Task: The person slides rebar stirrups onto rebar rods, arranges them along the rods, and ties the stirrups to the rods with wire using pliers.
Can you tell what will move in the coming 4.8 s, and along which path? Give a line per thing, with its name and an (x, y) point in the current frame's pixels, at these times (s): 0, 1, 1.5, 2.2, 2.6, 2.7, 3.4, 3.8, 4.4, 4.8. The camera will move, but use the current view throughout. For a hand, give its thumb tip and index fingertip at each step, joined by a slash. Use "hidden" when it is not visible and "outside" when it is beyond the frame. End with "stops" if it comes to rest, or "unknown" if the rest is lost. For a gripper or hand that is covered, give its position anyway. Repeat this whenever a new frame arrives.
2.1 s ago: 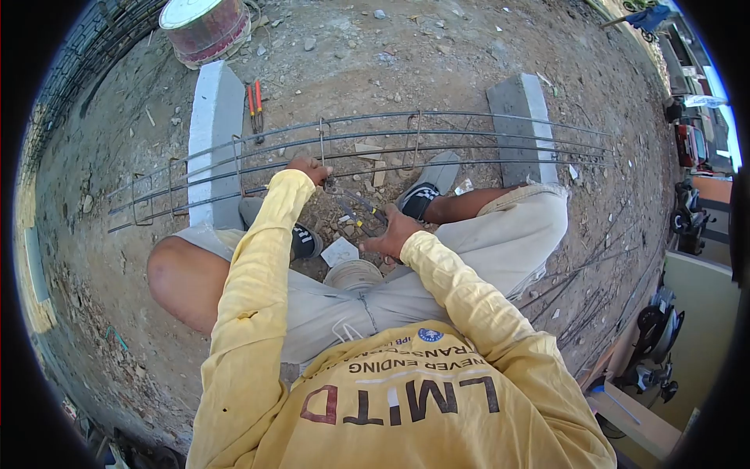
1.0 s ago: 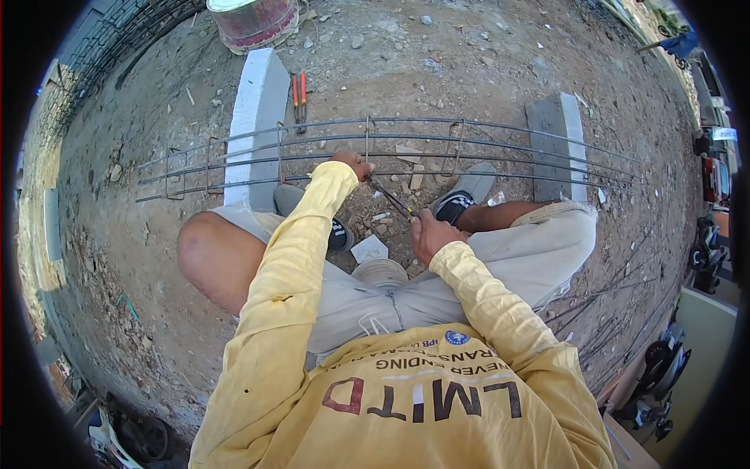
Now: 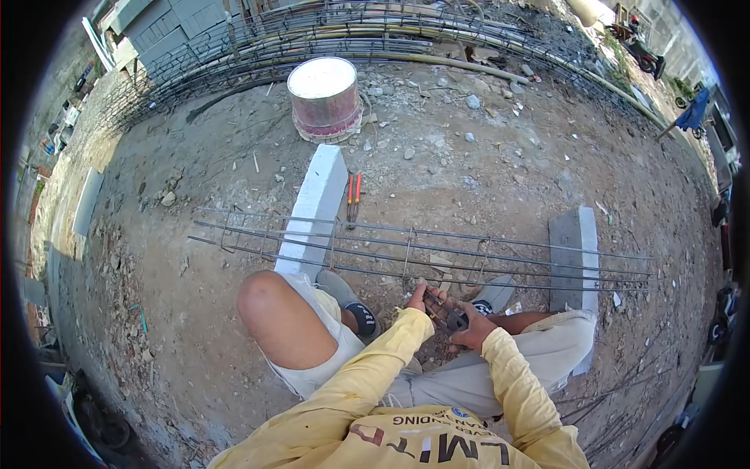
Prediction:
dark steel pliers with yellow bands: (445, 314) (442, 298) (443, 297) (437, 303) (437, 305) (437, 306) (443, 307) (443, 317) stops
length of thin tie wire: (429, 293) (488, 245) (509, 230) (431, 287) (431, 288) (431, 288) hidden hidden hidden hidden
right hand: (455, 337)/(460, 306) (532, 241)/(542, 238) (581, 244)/(586, 229) (444, 310)/(452, 306) (443, 311)/(447, 304) (443, 311)/(446, 303) (449, 331)/(457, 310) (440, 331)/(448, 323) (435, 333)/(448, 335) (436, 337)/(455, 310)

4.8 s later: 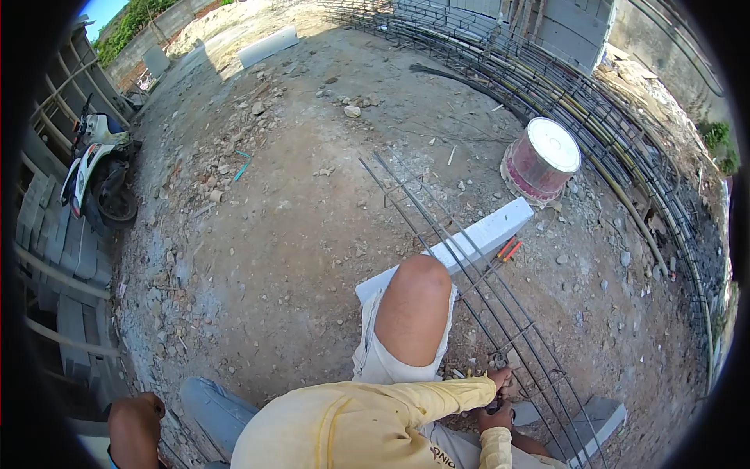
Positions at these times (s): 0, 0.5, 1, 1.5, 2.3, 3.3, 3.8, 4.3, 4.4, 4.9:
dark steel pliers with yellow bands: (496, 399) (492, 394) (496, 396) (478, 398) (485, 392) (480, 383) (470, 399) (478, 393) (481, 399) (477, 406)
left hand: (513, 363)/(504, 379) (511, 364)/(504, 379) (510, 364)/(502, 377) (504, 372)/(490, 378) (499, 365)/(491, 375) (497, 358)/(489, 366) (495, 356)/(487, 362) (489, 350)/(485, 361) (486, 348)/(484, 360) (487, 359)/(484, 366)
right hand: (478, 410)/(505, 403) (477, 403)/(479, 407) (476, 407)/(486, 408) (471, 401)/(475, 409) (475, 407)/(487, 403) (472, 391)/(470, 394) (488, 388)/(478, 393) (497, 391)/(484, 393) (498, 396)/(488, 397) (499, 405)/(495, 401)

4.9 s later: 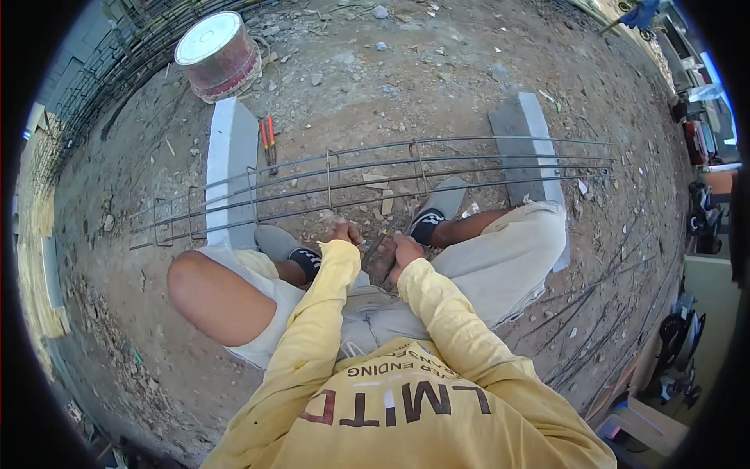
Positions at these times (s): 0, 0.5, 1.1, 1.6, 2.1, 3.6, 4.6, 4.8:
dark steel pliers with yellow bands: (384, 258) (371, 247) (383, 235) (386, 234) (382, 233) (368, 234) (377, 253) (384, 253)
length of thin tie wire: (357, 232) (354, 228) (357, 227) (363, 229) (366, 228) (342, 218) (344, 215) hidden
left hand: (342, 220)/(348, 226) (343, 218)/(349, 225) (343, 217)/(351, 226) (342, 220)/(355, 230) (356, 222)/(356, 224) (337, 218)/(347, 224) (351, 204)/(360, 221) (352, 204)/(366, 221)
right hand: (398, 234)/(391, 235) (379, 238)/(378, 236) (385, 220)/(384, 221) (381, 217)/(375, 215) (382, 221)/(378, 218) (378, 250)/(380, 232) (364, 258)/(373, 264) (374, 274)/(388, 247)

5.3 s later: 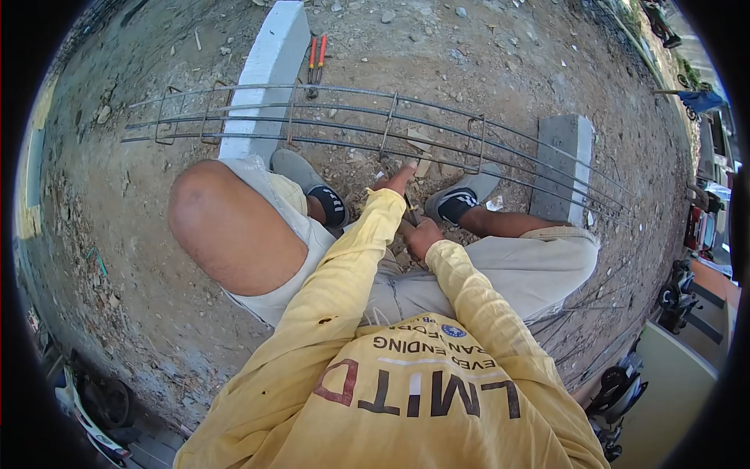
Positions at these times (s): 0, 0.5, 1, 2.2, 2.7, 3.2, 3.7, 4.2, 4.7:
dark steel pliers with yellow bands: (409, 208) (412, 220) (414, 218) (408, 213) (419, 195) (421, 191) (405, 196) (402, 189) (402, 190)
length of thin tie wire: hidden hidden hidden (387, 181) (396, 177) (388, 141) (383, 147) stops
left hand: (412, 166)/(405, 182) (402, 162)/(404, 185) (410, 174)/(387, 191) (381, 176)/(382, 180) (374, 165)/(383, 167) (380, 166)/(383, 169) (375, 164)/(384, 170) (375, 166)/(388, 165) (376, 165)/(389, 161)
right hand: (398, 226)/(404, 229) (395, 238)/(403, 222) (397, 236)/(391, 241) (400, 200)/(399, 199) (420, 186)/(416, 185) (417, 192)/(418, 185) (404, 206)/(400, 193) (409, 202)/(408, 181) (403, 201)/(412, 193)

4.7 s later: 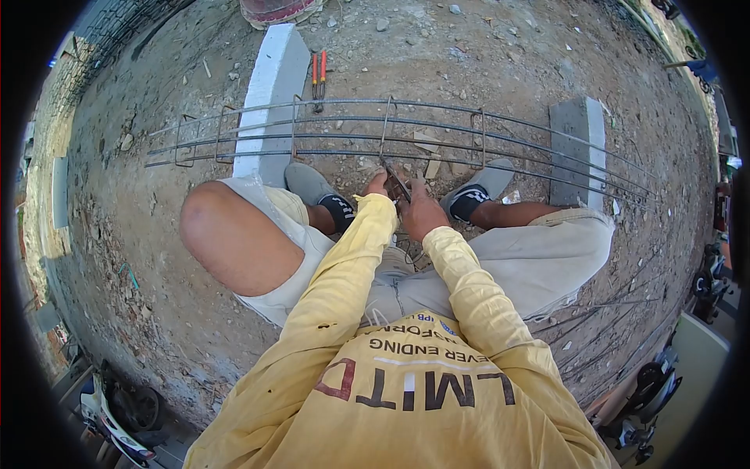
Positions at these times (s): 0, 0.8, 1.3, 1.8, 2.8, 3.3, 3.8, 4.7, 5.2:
dark steel pliers with yellow bands: (403, 191) (415, 201) (423, 207) (418, 205) (426, 208) (456, 180) (503, 136) (437, 193) (415, 198)
length of thin tie wire: (384, 152) (385, 152) (390, 156) (388, 161) (385, 165) (387, 164) (385, 163) (383, 137) (385, 141)
left hand: (379, 170)/(392, 165) (386, 164)/(403, 168) (395, 160)/(406, 171) (406, 164)/(407, 174) (395, 170)/(391, 173) (394, 168)/(400, 175) (394, 172)/(399, 175) (386, 142)/(372, 139) (382, 143)/(373, 137)
right hand: (404, 201)/(413, 193) (412, 225)/(424, 198) (428, 223)/(434, 217) (405, 231)/(407, 235) (432, 229)/(436, 227) (471, 215)/(472, 212) (497, 204)/(492, 200) (436, 218)/(434, 210) (429, 223)/(426, 201)

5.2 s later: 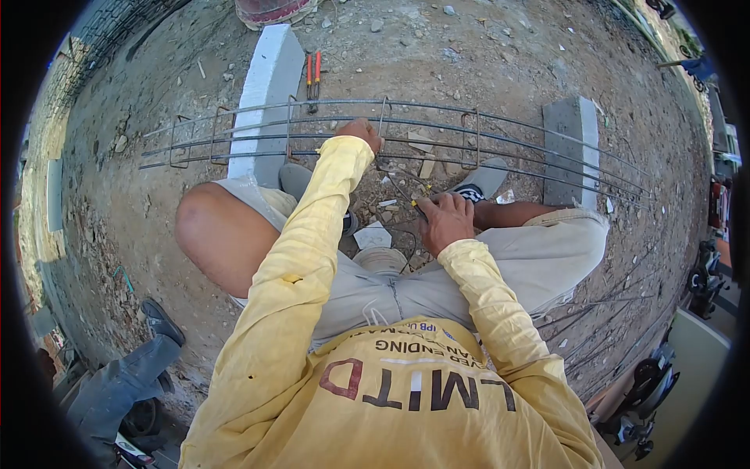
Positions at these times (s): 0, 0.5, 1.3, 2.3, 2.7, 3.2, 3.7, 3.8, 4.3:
dark steel pliers with yellow bands: (410, 197) (413, 197) (404, 202) (439, 176) (450, 137) (499, 138) (497, 149) stops
length of thin tie wire: (380, 141) (378, 144) (380, 145) (393, 176) (403, 177) (416, 179) (400, 146) (398, 146) (373, 91)
left hand: (377, 143)/(368, 137) (378, 140)/(368, 137) (378, 140)/(367, 139) (391, 169)/(396, 180) (375, 186)/(374, 195) (418, 174)/(420, 182) (368, 120)/(379, 125) (359, 117)/(371, 121) (323, 55)/(340, 54)
right hand: (424, 222)/(421, 200) (428, 214)/(437, 193) (413, 202)/(404, 230) (447, 200)/(448, 194) (454, 160)/(465, 145) (489, 160)/(510, 146) (428, 185)/(436, 182) (433, 179)/(446, 183) (452, 173)/(451, 148)

